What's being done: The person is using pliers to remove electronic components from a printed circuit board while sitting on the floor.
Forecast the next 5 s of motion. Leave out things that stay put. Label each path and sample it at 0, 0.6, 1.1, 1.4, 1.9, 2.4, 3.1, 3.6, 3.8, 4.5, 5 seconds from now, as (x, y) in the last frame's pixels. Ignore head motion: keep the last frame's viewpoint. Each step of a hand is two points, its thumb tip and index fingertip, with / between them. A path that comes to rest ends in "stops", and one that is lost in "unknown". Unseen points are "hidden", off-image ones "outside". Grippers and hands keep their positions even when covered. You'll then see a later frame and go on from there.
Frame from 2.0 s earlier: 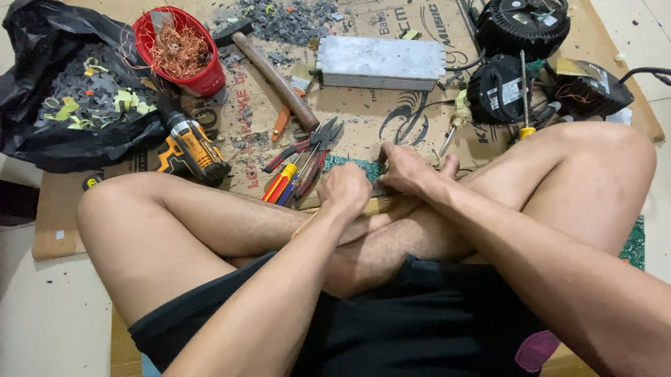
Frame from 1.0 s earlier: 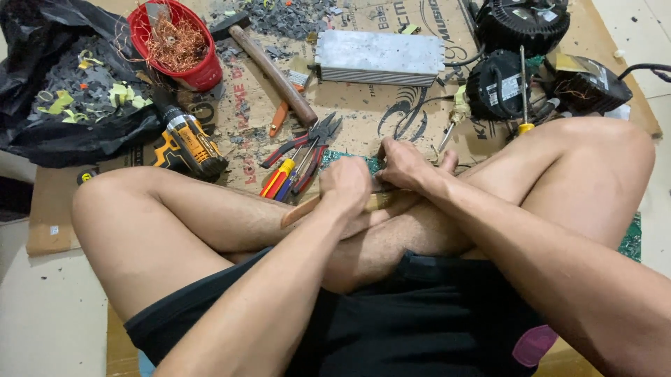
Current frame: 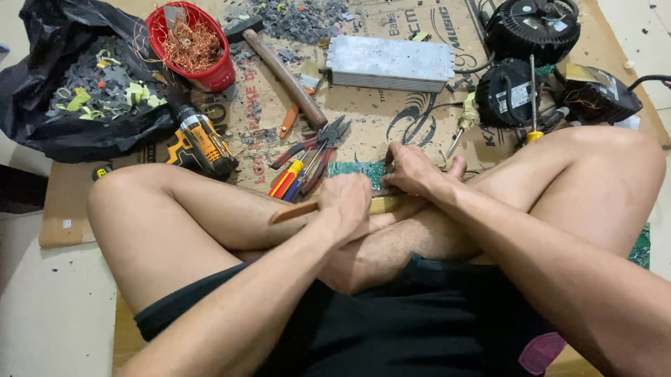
knife with brown wooden handle: (302, 210) (274, 220) (300, 217) (308, 227) (282, 227) (290, 201) (284, 208) (276, 199) (283, 199) (278, 178) (276, 186)
left hand: (377, 213)/(349, 194) (346, 179)/(339, 181) (362, 195)/(353, 194) (373, 189)/(365, 194) (367, 190)/(353, 195) (337, 186)/(336, 193) (336, 182)/(336, 184) (332, 184)/(332, 185) (339, 185)/(338, 187) (332, 181)/(332, 188) (333, 186)/(334, 192)
right hand: (383, 189)/(389, 167) (383, 185)/(386, 165) (379, 192)/(388, 169) (382, 186)/(392, 164) (381, 188)/(388, 167) (383, 189)/(391, 167) (380, 190)/(392, 167) (378, 187)/(390, 163) (371, 186)/(377, 159) (378, 190)/(374, 166) (379, 189)/(372, 162)

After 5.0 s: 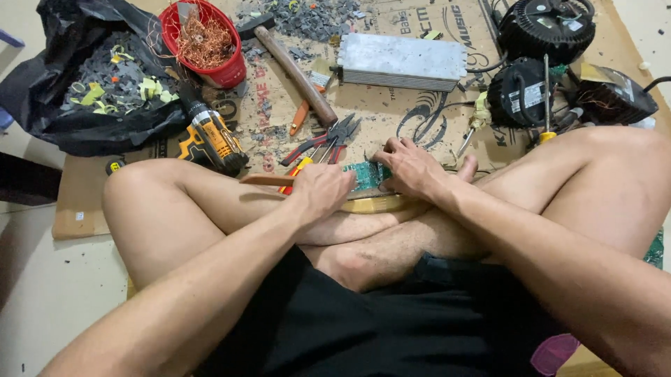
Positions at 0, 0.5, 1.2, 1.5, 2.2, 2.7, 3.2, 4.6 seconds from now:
small green circuit board: (368, 175) (366, 165) (372, 152) (371, 151) (370, 152) (372, 152) (373, 154) (403, 119)
knife with brown wooden handle: (280, 181) (273, 195) (294, 202) (296, 200) (290, 194) (285, 190) (296, 192) (282, 193)
left hand: (337, 182)/(337, 188) (331, 178)/(331, 182) (347, 167)/(344, 176) (343, 170)/(344, 176) (354, 169)/(343, 173) (338, 165)/(336, 172) (342, 167)/(339, 174) (343, 170)/(334, 174)
right hand: (383, 186)/(376, 159) (379, 184)/(386, 158) (382, 174)/(396, 152) (382, 171)/(395, 150) (381, 175)/(394, 151) (382, 174)/(395, 151) (384, 174)/(394, 151) (403, 152)/(397, 142)

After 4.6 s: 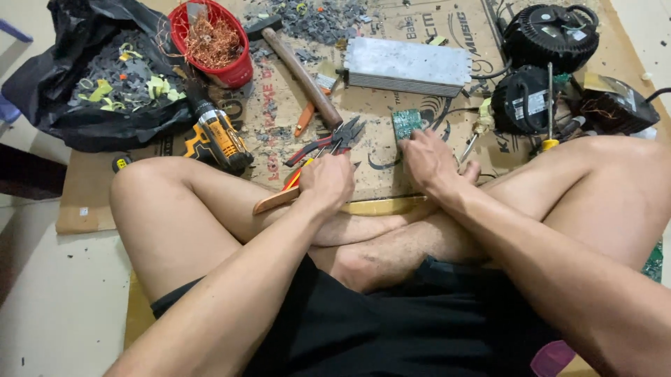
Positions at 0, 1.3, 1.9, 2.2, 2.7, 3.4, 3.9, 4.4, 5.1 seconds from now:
small green circuit board: (409, 127) (380, 162) stops
knife with brown wooden handle: (286, 197) (287, 209) (373, 173) (376, 170) hidden hidden hidden hidden (302, 189)
left hand: (348, 175)/(339, 179) (370, 174)/(354, 175) (368, 179)/(349, 168) (369, 177)/(360, 176) (374, 173)/(350, 170) (369, 176)/(362, 182) (375, 166)/(359, 168) (375, 170)/(365, 174) (372, 166)/(357, 169)
right hand: (408, 158)/(402, 149) (389, 188)/(402, 159) (392, 187)/(401, 158) (393, 186)/(400, 157) (392, 189)/(400, 159) stops

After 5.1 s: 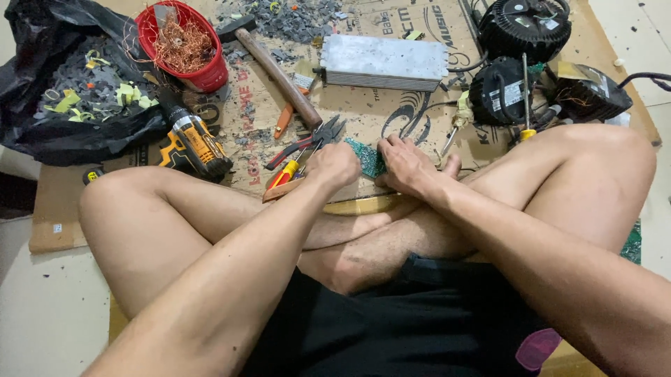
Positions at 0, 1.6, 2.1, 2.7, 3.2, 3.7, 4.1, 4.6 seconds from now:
small green circuit board: (368, 158) (386, 165) (373, 166) stops
knife with brown wooden handle: (288, 188) (324, 151) (293, 154) (290, 175) (299, 179) (298, 170) (299, 186) (293, 156)
left hand: (357, 162)/(344, 166) (364, 147)/(362, 154) (346, 157)/(343, 165) (343, 164)/(340, 171) (350, 164)/(348, 167) (346, 165)/(346, 169) (348, 166)/(346, 169) (344, 160)/(342, 165)

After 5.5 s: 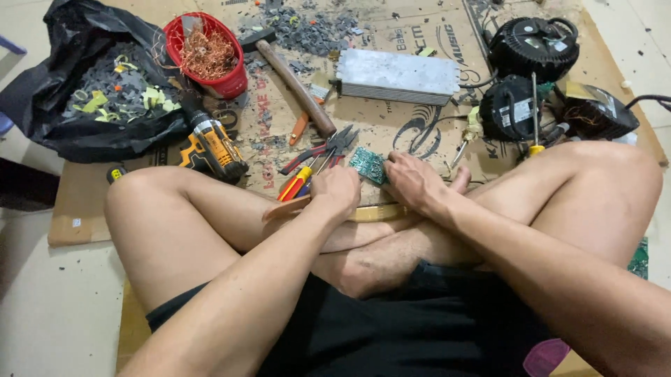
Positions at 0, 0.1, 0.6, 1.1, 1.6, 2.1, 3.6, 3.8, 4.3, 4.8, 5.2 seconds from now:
small green circuit board: (370, 165) (373, 166) (374, 174) stops
knife with brown wooden handle: (297, 204) (296, 201) (291, 197) (291, 200) (363, 174) hidden (292, 182) (288, 188) (287, 183) (282, 180) (289, 189)
left hand: (350, 185)/(346, 189) (351, 185)/(347, 188) (349, 178)/(347, 179) (359, 174)/(351, 176) (353, 180)/(352, 192) (361, 175)/(362, 187) (353, 180)/(349, 184) (358, 183)/(351, 187) (354, 178)/(344, 182) (352, 180)/(346, 184) (362, 186)/(346, 180)
right hand: (392, 186)/(389, 170) (389, 186)/(390, 164) (391, 180)/(389, 158) (387, 187)/(387, 166) (384, 189)/(386, 168) (384, 188)/(383, 169) (377, 193)/(374, 151) (377, 193)/(375, 153) (375, 192)/(372, 150) (374, 189)/(373, 152) (376, 194)/(376, 156)

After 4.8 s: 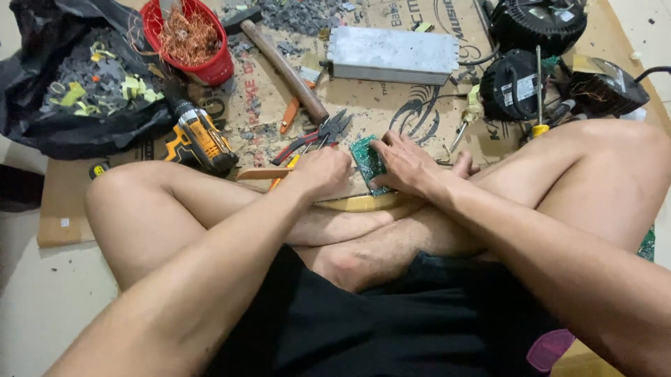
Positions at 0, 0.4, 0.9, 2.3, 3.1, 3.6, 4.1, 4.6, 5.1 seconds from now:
knife with brown wooden handle: (277, 173) (285, 181) (295, 191) (306, 156) (293, 178) (299, 219) (297, 163) (302, 171) hidden
right hand: (373, 179)/(371, 141) (374, 184)/(374, 144) (374, 183)/(373, 143) (377, 186)/(373, 143) (378, 183)/(375, 142) (378, 183)/(376, 142) stops

